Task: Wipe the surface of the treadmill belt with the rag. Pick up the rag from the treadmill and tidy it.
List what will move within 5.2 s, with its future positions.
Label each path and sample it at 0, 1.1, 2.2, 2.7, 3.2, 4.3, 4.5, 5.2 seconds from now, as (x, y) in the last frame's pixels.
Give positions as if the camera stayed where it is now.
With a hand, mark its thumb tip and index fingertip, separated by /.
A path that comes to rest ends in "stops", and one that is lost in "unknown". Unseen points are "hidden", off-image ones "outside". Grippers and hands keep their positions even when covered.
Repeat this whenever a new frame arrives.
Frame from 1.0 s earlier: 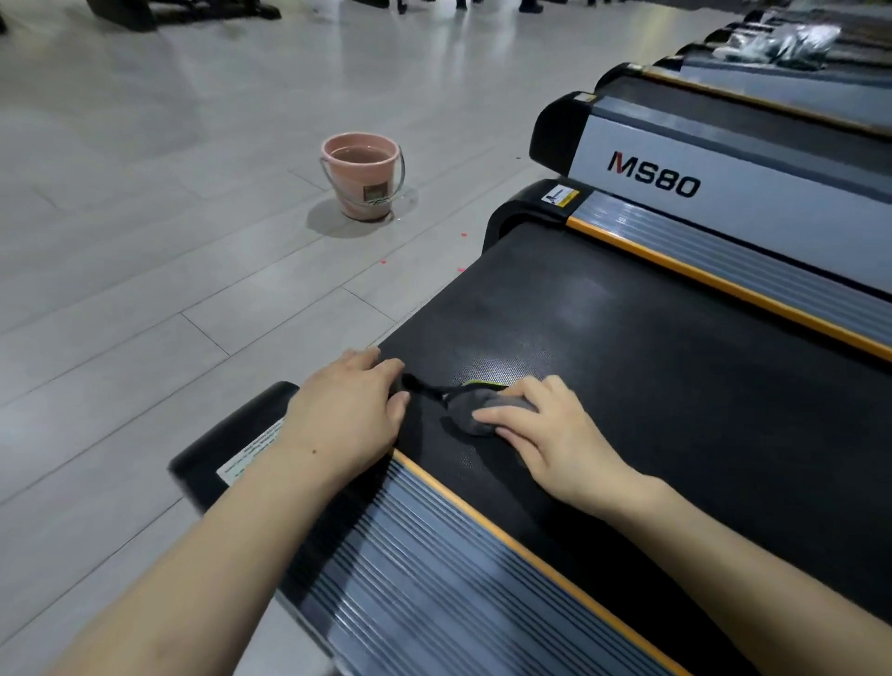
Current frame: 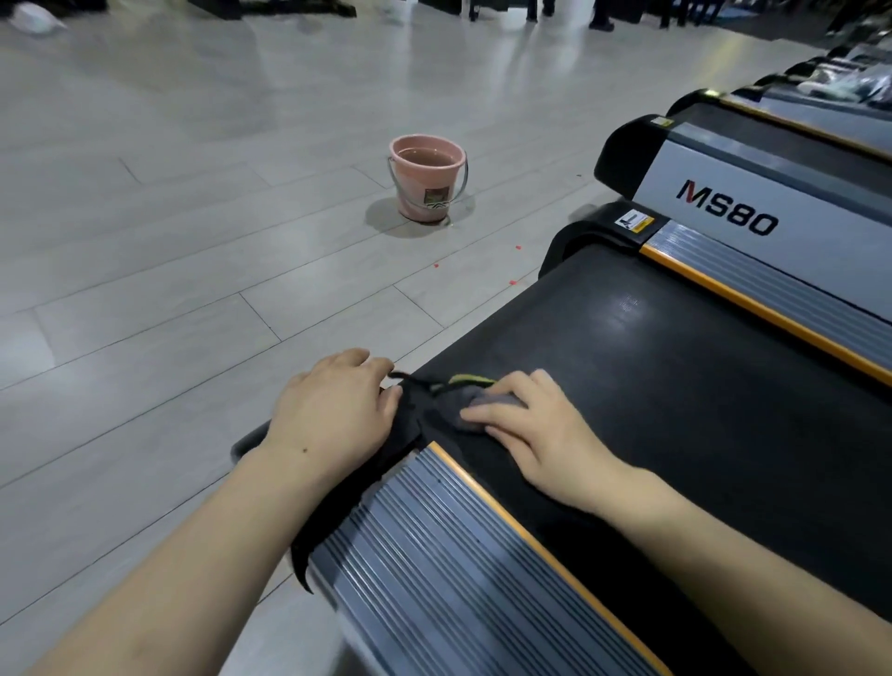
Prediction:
dark gray rag with green lining: (467, 406) (535, 495) (725, 663) (753, 674) (778, 620) outside outside outside
left hand: (395, 379)/(387, 366) (415, 400)/(410, 392) (572, 453)/(565, 418) (642, 482)/(626, 448) (739, 527)/(723, 487) outside outside outside
right hand: (490, 418)/(468, 409) (554, 511)/(527, 503) outside outside (816, 659)/(780, 627) outside outside outside

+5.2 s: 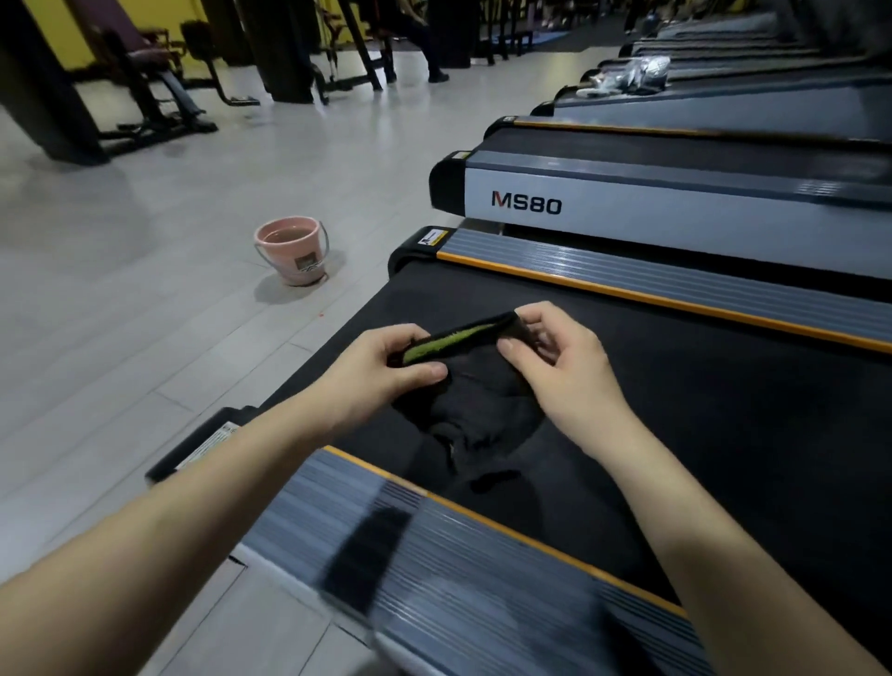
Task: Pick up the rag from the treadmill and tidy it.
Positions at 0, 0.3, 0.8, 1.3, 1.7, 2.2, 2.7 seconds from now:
dark gray rag with green lining: (467, 390) (401, 457) (408, 518) (393, 467) (353, 455) (343, 510) (345, 540)
left hand: (449, 373)/(431, 371) (389, 441)/(384, 421) (365, 537)/(367, 513) (362, 445)/(350, 432) (335, 415)/(339, 377) (333, 450)/(325, 452) (309, 483)/(301, 480)
right hand: (502, 343)/(500, 331) (463, 455)/(461, 442) (441, 501)/(416, 457) (437, 426)/(430, 423) (412, 430)/(402, 409) (396, 506)/(394, 448) (409, 492)/(400, 449)

